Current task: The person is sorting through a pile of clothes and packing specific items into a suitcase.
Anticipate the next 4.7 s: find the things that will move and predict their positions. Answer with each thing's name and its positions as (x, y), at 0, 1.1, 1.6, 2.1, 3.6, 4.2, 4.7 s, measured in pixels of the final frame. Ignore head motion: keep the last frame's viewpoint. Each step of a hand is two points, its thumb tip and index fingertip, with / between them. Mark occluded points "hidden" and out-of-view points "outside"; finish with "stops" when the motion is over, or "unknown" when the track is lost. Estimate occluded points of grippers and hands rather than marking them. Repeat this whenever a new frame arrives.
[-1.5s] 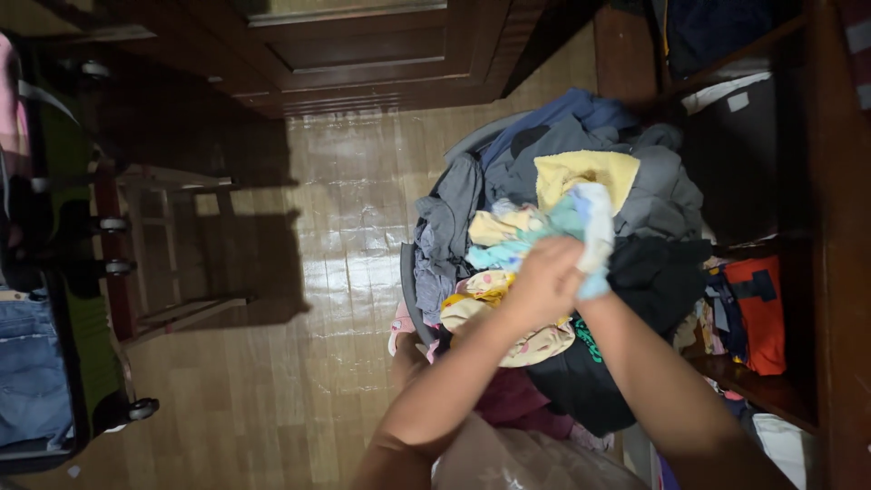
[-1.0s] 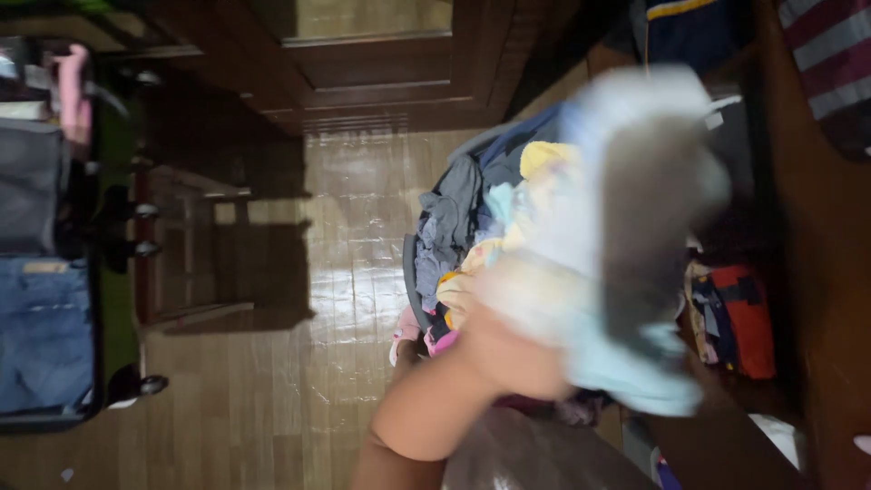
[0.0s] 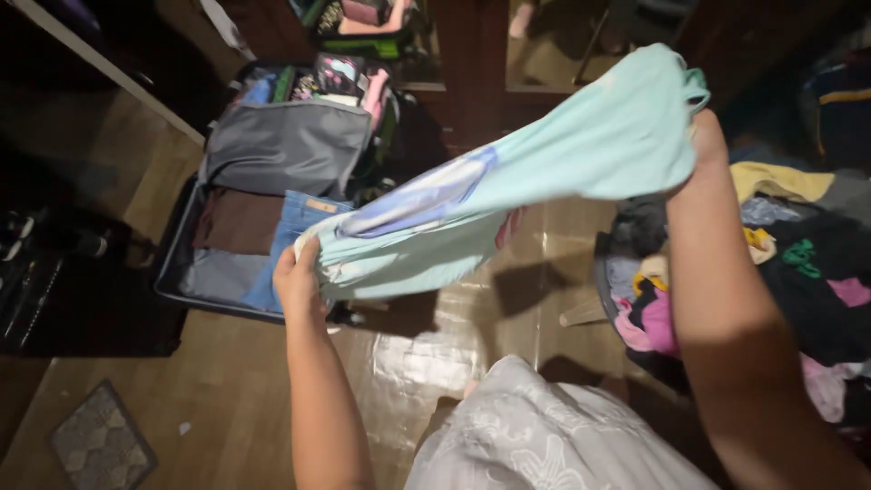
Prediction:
mint green balloon-print dress: (504, 184) (451, 236) (388, 284) (484, 356) (503, 207) (373, 278) (464, 254)
left hand: (316, 241)/(316, 239) (320, 218)/(343, 214) (321, 228)/(353, 210) (374, 372)/(435, 365) (368, 295)/(390, 266) (392, 273)/(365, 233) (457, 319)/(423, 270)
right hand: (659, 95)/(632, 84) (569, 150)/(576, 138) (533, 206)/(528, 194) (459, 245)/(456, 236) (627, 145)/(590, 133) (405, 324)/(403, 280) (508, 205)/(483, 195)

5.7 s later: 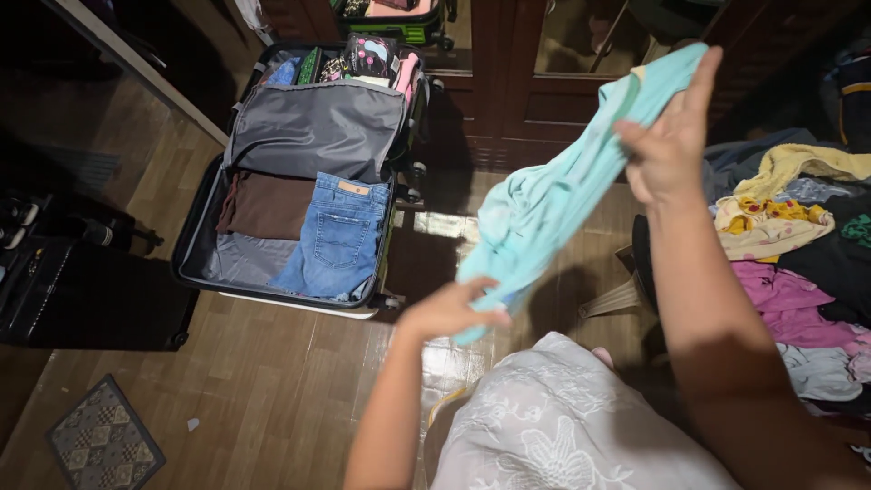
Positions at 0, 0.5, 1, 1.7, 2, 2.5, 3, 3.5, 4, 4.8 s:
mint green balloon-print dress: (565, 184) (668, 147) (616, 191) (567, 200) (563, 210) (562, 237) (518, 179) (491, 182) (459, 217) (484, 196)
left hand: (498, 318)/(495, 289) (511, 267)/(492, 235) (556, 246)/(521, 196) (553, 267)/(544, 240) (509, 237)/(485, 218) (507, 347)/(538, 307) (453, 293)/(435, 138) (372, 202)/(303, 124) (361, 220)/(259, 143) (435, 265)/(329, 180)
right hand: (622, 124)/(707, 52) (748, 142)/(681, 30) (698, 174)/(679, 25) (588, 138)/(554, 114) (623, 121)/(562, 114) (597, 134)/(585, 98) (634, 151)/(623, 119) (618, 147)/(618, 123) (628, 202)/(607, 193) (632, 171)/(634, 125)

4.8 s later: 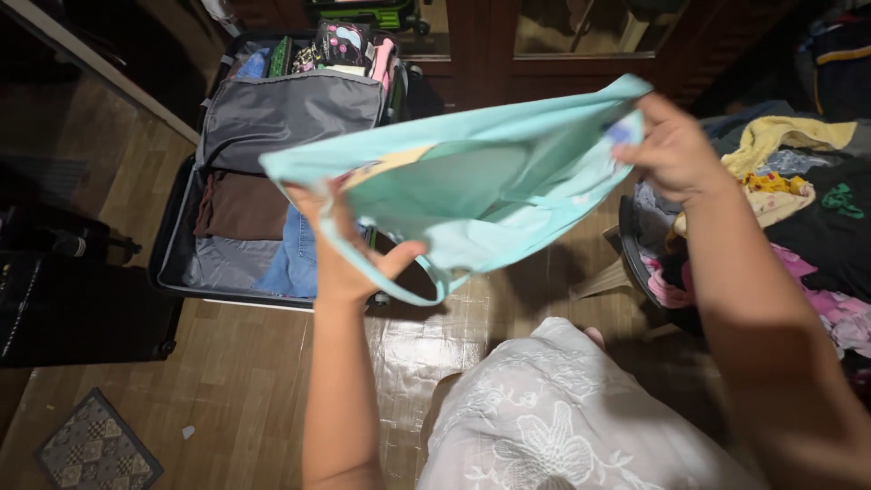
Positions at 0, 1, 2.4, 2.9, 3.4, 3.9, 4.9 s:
mint green balloon-print dress: (470, 184) (516, 225) (540, 165) (640, 91) (617, 106) (560, 141) (461, 137)
left hand: (421, 258)/(304, 172) (421, 281)/(422, 270) (475, 260)/(490, 241) (516, 260)/(520, 245) (509, 227)/(500, 221) (366, 200)/(362, 198) (265, 174)/(237, 154)
right hand: (618, 152)/(619, 105) (586, 155)/(588, 130) (588, 97)/(616, 54) (703, 10)/outside outside (772, 8)/(769, 2) (773, 69)/(768, 49)

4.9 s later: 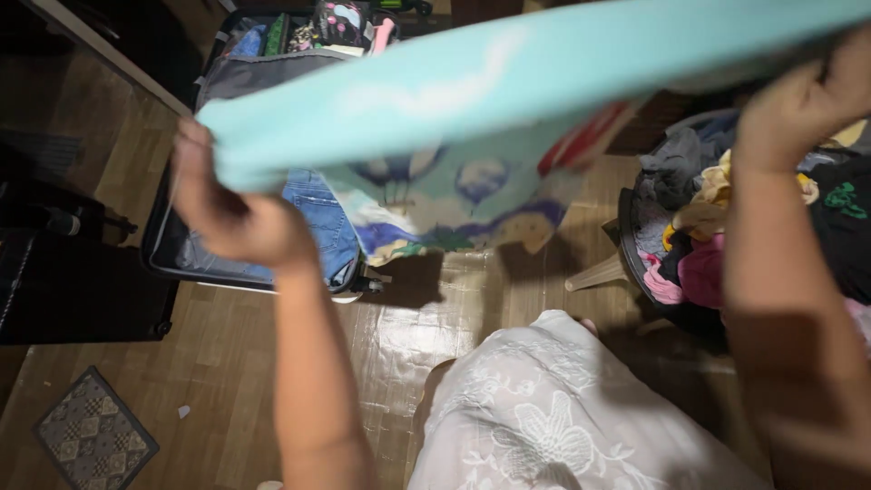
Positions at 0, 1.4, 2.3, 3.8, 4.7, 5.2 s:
mint green balloon-print dress: (470, 122) (524, 178) (478, 232) (403, 130) (226, 19) (322, 151)
left hand: (270, 157)/(243, 135) (369, 241)/(381, 222) (275, 168)/(298, 176) (169, 124)/(164, 81) (4, 73)/outside (221, 258)/(221, 235)
right hand: (790, 59)/(787, 39) (706, 183)/(688, 188) (690, 106)/(688, 102) unknown

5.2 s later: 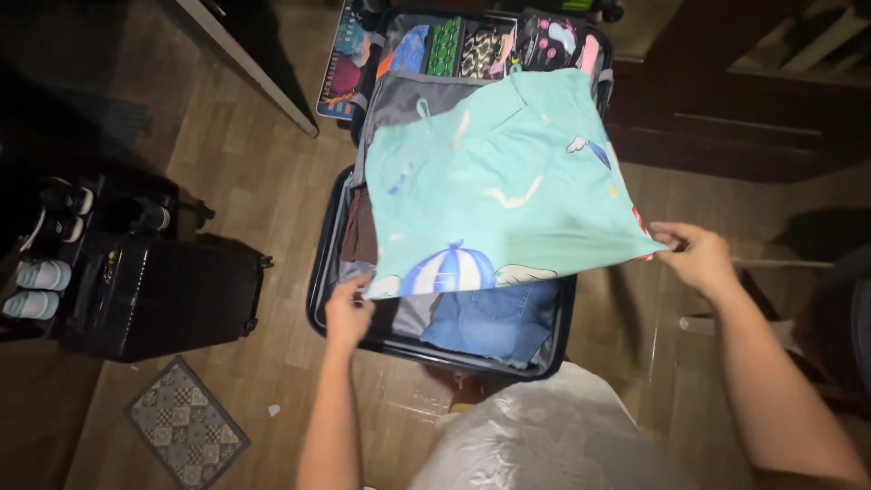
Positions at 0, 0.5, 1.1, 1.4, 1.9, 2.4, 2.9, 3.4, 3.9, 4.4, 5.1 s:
mint green balloon-print dress: (497, 191) (500, 200) (512, 209) (507, 176) (530, 35) (510, 173) (498, 194) (518, 140) (536, 158) (574, 170) (519, 216)
left hand: (368, 303)/(368, 277) (400, 311)/(393, 296) (393, 293)/(390, 283) (323, 212)/(318, 204) unknown
right hand: (658, 253)/(656, 224) (656, 281)/(657, 263) (653, 258)/(646, 256) (732, 158)/(722, 159) (829, 16)/outside (663, 240)/(685, 223) (636, 257)/(652, 236) (543, 177)/(536, 145) (578, 96)/(589, 80) (648, 83)/(676, 41) (659, 181)/(648, 167)

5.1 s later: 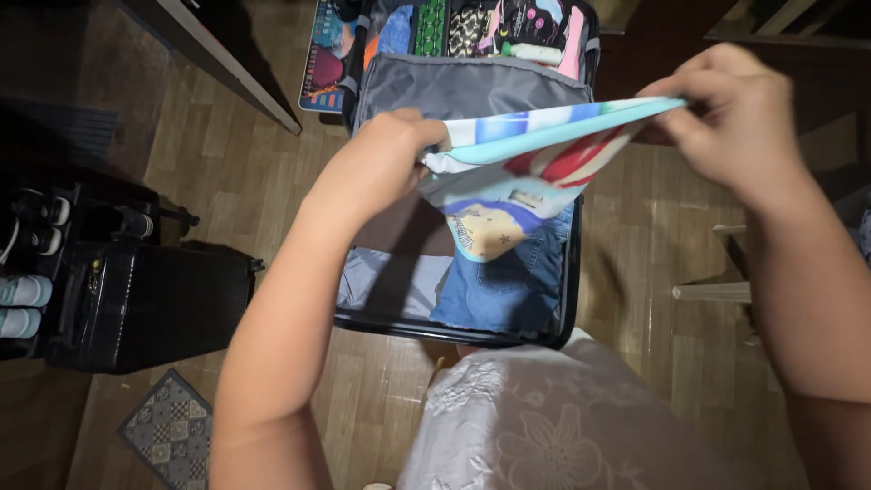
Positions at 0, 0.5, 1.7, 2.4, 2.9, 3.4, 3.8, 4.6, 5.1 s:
mint green balloon-print dress: (524, 163) (533, 131) (532, 103) (508, 192) (508, 221) (511, 216) (515, 213) (520, 205) (516, 211)
left hand: (426, 163)/(438, 144) (420, 113)/(407, 92) (448, 166)/(465, 144) (440, 270)/(451, 263) (463, 314)/(481, 309) (567, 228)/(565, 207) (535, 230)/(526, 215) (588, 257)/(584, 226) (468, 309)/(488, 289)
right hand: (663, 113)/(651, 99) (715, 88)/(730, 80) (654, 170)/(671, 156) (603, 265)/(602, 257) (578, 318)/(566, 301) (550, 148)/(550, 141) (533, 136)/(538, 136) (568, 119)/(572, 81) (585, 294)/(551, 280)

